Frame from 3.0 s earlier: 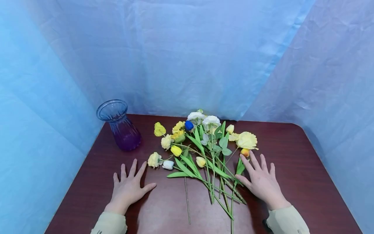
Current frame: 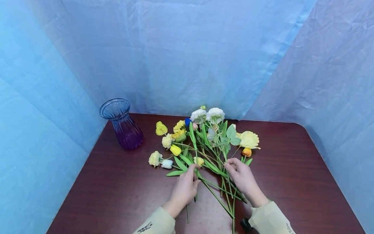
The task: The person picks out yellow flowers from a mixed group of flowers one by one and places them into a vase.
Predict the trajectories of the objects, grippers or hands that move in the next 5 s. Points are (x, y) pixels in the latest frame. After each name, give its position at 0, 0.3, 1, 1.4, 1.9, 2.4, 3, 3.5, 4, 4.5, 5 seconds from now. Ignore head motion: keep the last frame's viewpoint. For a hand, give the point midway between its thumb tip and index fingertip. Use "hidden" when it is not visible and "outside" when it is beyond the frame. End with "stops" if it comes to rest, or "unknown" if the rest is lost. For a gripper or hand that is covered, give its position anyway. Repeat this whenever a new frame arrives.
white rose spray: (219, 133) (221, 133) (262, 138) (278, 144) (286, 150) stops
blue tulip: (193, 138) (191, 138) (185, 136) (180, 134) (164, 127) (139, 132) (145, 141) (147, 143) stops
pale yellow ranunculus spray: (191, 149) (191, 149) (191, 149) (191, 149) (191, 149) (191, 149) (191, 149) (191, 149) (191, 149) (191, 149) (205, 148)
left hand: (201, 173) (194, 170) (185, 169) (180, 167) (163, 160) (139, 159) (134, 168) (158, 171) (184, 194) (181, 192) (171, 191)
right hand: (226, 163) (228, 164) (272, 170) (287, 174) (295, 180) (295, 176) (256, 173) (229, 183) (216, 196) (217, 191) (220, 188)

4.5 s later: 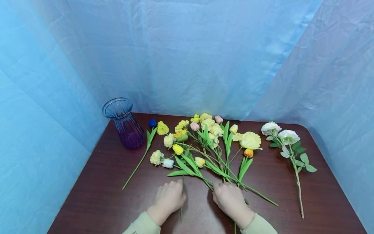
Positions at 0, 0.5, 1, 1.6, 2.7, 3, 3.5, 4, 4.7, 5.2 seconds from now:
sunflower: (182, 136) (182, 136) (184, 134) (184, 135) (184, 135) (183, 135) (178, 146) (178, 146) (176, 145) (166, 130)
yellow poppy spray: (162, 128) (162, 128) (162, 128) (162, 128) (162, 128) (162, 128) (162, 128) (162, 128) (195, 139) (197, 134)
white tulip: (185, 171) (187, 167) (187, 164) (186, 165) (186, 165) (191, 155) (219, 139) (234, 143) stops
bright yellow tulip: (189, 161) (194, 157) (196, 155) (195, 156) (193, 154) (202, 141) (229, 138) (233, 128) stops
pink tulip: (206, 140) (206, 140) (206, 140) (206, 140) (206, 140) (206, 140) (206, 140) (206, 140) (210, 133) (215, 130)
small yellow carnation sprig: (183, 125) (183, 125) (183, 125) (183, 125) (183, 125) (183, 125) (183, 125) (183, 125) (186, 118) (190, 112)
left hand: (182, 192) (172, 191) (163, 183) (161, 183) (161, 182) (160, 182) (158, 182) (159, 181) (157, 180) (148, 173)
right hand: (218, 192) (221, 189) (224, 187) (218, 171) (212, 173) (216, 169) (236, 160) (238, 155) (219, 164) (223, 161)

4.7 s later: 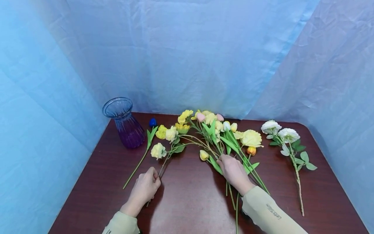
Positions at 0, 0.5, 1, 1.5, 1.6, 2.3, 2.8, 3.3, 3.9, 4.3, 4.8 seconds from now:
sunflower: (176, 144) (166, 130) (155, 134) (148, 115) (148, 110) (176, 75) (142, 67) (128, 85) (126, 90) stops
yellow poppy spray: (196, 138) (197, 133) (199, 129) (199, 136) (198, 139) (196, 149) (197, 148) (197, 148) (197, 148) (197, 148) (193, 152)
pale yellow ranunculus spray: (205, 146) (207, 143) (208, 142) (208, 145) (206, 148) (203, 152) (203, 152) (203, 152) (203, 152) (203, 152) (198, 153)
cream yellow tulip: (216, 166) (216, 166) (216, 166) (216, 166) (216, 166) (216, 166) (216, 166) (216, 166) (216, 166) (216, 166) (219, 178)
pink tulip: (211, 132) (216, 129) (218, 129) (218, 131) (215, 133) (209, 138) (209, 139) (209, 139) (209, 139) (209, 139) (202, 141)
small yellow carnation sprig: (186, 117) (192, 111) (194, 108) (191, 113) (187, 118) (184, 127) (183, 127) (183, 127) (183, 127) (183, 127) (178, 130)
left hand: (158, 179) (149, 173) (142, 166) (134, 153) (134, 149) (133, 96) (124, 107) (121, 110) (193, 149) (219, 168) (216, 170)
right hand: (219, 163) (224, 160) (226, 159) (227, 162) (225, 163) (223, 167) (238, 166) (261, 170) (256, 176) (254, 179) (254, 180)

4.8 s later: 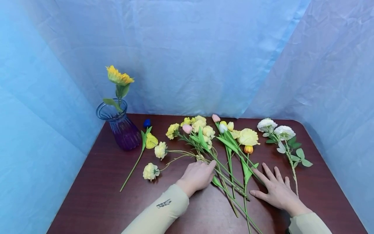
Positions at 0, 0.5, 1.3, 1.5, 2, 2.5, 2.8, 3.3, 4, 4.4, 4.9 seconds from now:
yellow poppy spray: (190, 153) (187, 147) (186, 139) (186, 138) (186, 138) (186, 136) (186, 136) (186, 135) (170, 132) (157, 130) (161, 128)
pale yellow ranunculus spray: (196, 154) (193, 151) (195, 144) (195, 144) (195, 142) (196, 141) (196, 141) (198, 139) (206, 142) (208, 143) (204, 148)
cream yellow tulip: (217, 183) (210, 178) (202, 176) (202, 176) (202, 176) (202, 176) (202, 176) (213, 167) (225, 159) stops
pink tulip: (199, 142) (198, 137) (197, 133) (198, 132) (217, 119) (227, 134) stops
small yellow carnation sprig: (174, 131) (171, 124) (172, 115) (172, 114) (170, 112) (171, 109) (170, 108) (164, 108) (147, 112) (138, 110) (154, 117)
left hand: (214, 170) (204, 164) (200, 157) (201, 156) (200, 153) (201, 151) (200, 152) (201, 148) (173, 144) (160, 142) (163, 144)
right hand: (252, 179) (252, 179) (219, 176) (218, 178) (234, 170) (222, 196) (215, 201) (228, 195) (241, 185) (244, 185) (237, 169)

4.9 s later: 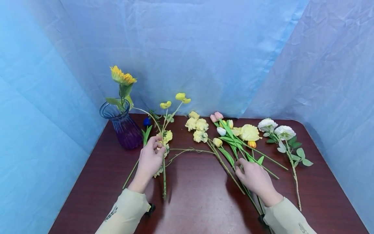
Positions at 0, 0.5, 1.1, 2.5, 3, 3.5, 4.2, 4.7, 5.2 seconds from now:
yellow poppy spray: (162, 127) (177, 124) (180, 109) (134, 77) (130, 91) (126, 102) (136, 105) stops
small yellow carnation sprig: (155, 117) (167, 123) (168, 135) stops
left hand: (165, 142) (171, 139) (152, 114) (117, 98) (114, 107) (116, 107) (120, 119) (176, 149) (226, 171)
right hand: (238, 168) (242, 167) (249, 170) (248, 173) (248, 174) (248, 174) (249, 175) (251, 178) (249, 182)

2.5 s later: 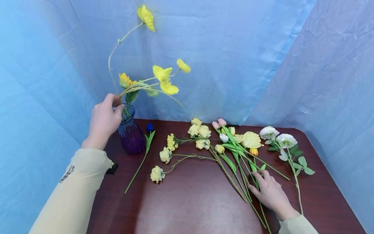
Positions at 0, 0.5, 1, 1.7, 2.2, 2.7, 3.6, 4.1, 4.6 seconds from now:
yellow poppy spray: (140, 84) (135, 97) (131, 108) (141, 111) stops
pale yellow ranunculus spray: (206, 153) (206, 153) (206, 153) (206, 153) (206, 153) (206, 153) (196, 156) stops
small yellow carnation sprig: (173, 142) (173, 142) (173, 142) (173, 142) (173, 142) (173, 142) (166, 139) (166, 139) (169, 137)
left hand: (123, 104) (120, 113) (122, 112) (125, 124) (179, 155) (228, 177) (204, 179) (201, 176) (199, 179)
right hand: (250, 180) (250, 180) (250, 181) (251, 182) (253, 185) (251, 188) (253, 176) (236, 155) (238, 160)

